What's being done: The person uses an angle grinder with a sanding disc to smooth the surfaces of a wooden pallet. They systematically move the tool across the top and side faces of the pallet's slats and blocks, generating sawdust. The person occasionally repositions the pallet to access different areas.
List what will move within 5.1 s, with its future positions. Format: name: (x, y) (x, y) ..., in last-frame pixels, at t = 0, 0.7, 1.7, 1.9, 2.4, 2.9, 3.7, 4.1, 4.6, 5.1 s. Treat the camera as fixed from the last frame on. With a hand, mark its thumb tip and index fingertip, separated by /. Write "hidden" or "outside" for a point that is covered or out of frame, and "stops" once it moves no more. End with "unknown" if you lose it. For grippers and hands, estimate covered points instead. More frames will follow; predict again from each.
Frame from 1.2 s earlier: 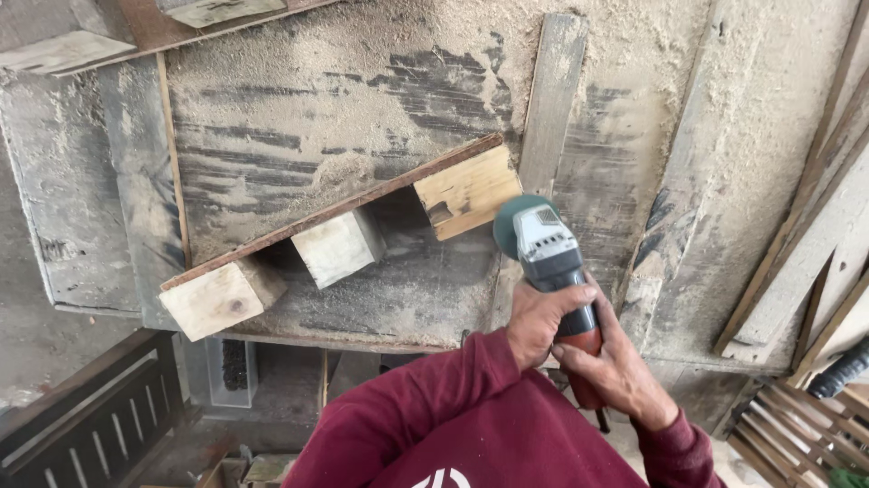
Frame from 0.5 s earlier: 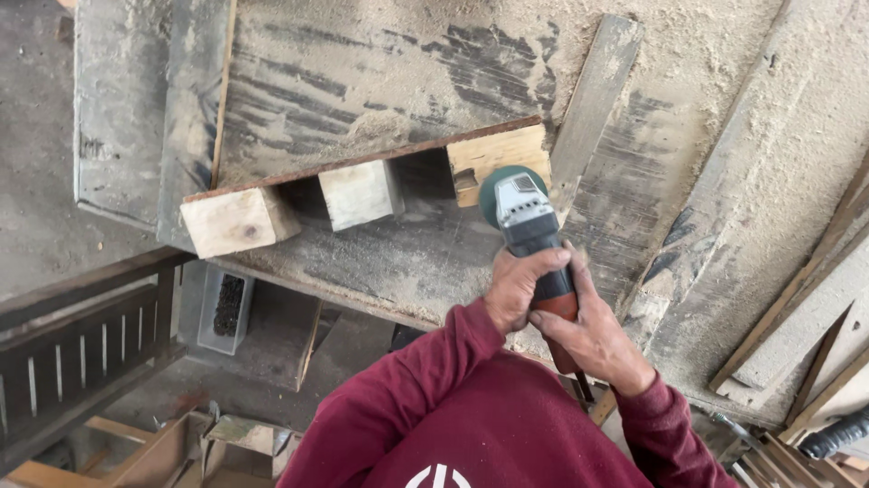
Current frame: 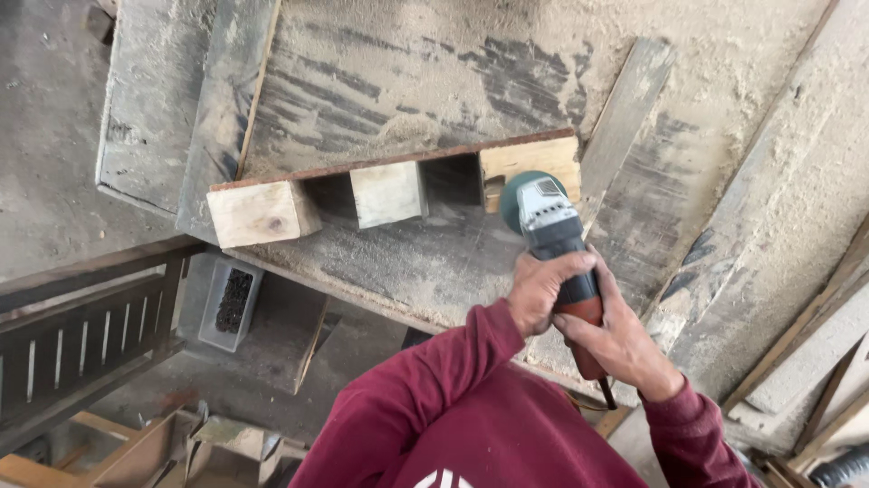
angle grinder with green sanding disc: (559, 255) (604, 136) (504, 126) (478, 131) (417, 130) (369, 132) (291, 150) (240, 164) (189, 190) (261, 149)
left hand: (585, 255)/(584, 246) (636, 141)/(625, 126) (522, 117)/(516, 109) (495, 118)/(489, 114) (431, 116)/(433, 112) (379, 117)/(386, 112) (297, 136)/(305, 130) (248, 151)/(261, 141) (198, 176)/(212, 164) (268, 135)/(277, 126)
right hand: (560, 317)/(594, 247) (602, 202)/(632, 116) (544, 181)/(526, 99) (517, 183)/(501, 105) (466, 172)/(436, 103) (418, 167)/(375, 103) (341, 182)/(296, 122) (286, 193)/(224, 136) (237, 211)/(173, 159) (312, 178)/(264, 120)

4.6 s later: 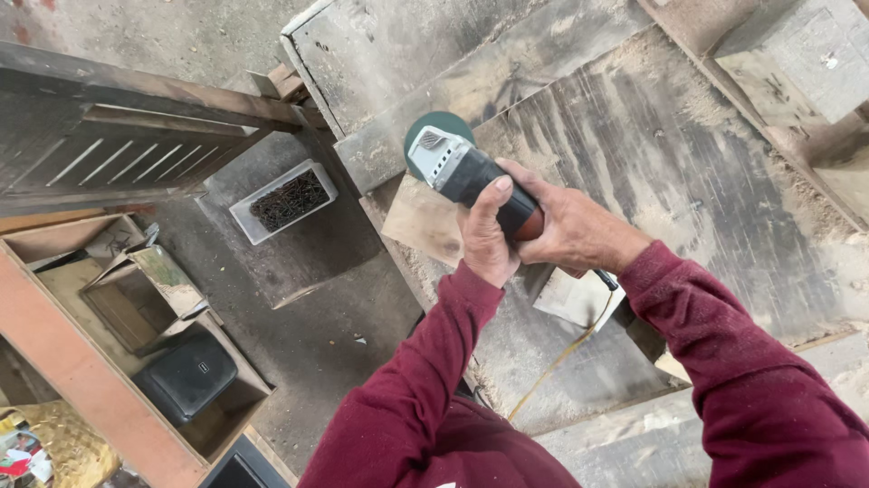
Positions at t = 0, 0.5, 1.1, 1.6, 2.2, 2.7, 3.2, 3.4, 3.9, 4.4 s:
angle grinder with green sanding disc: (475, 182) (567, 202) (700, 316) (771, 364) (855, 350) (854, 345) (831, 333) (833, 374) (797, 462) (804, 475)
left hand: (501, 183)/(502, 165) (598, 208)/(595, 192) (742, 348)/(734, 313) (807, 413)/(798, 385) outside outside outside/(844, 328) outside/(863, 384) outside/(786, 449) outside/(740, 482)
right hand: (517, 253)/(494, 148) (601, 278)/(594, 181) (663, 382)/(717, 322) (715, 413)/(774, 375) (834, 410)/outside (839, 408)/outside (828, 399)/(854, 324) (802, 429)/(848, 367) (775, 475)/(781, 448) (791, 487)/(781, 456)

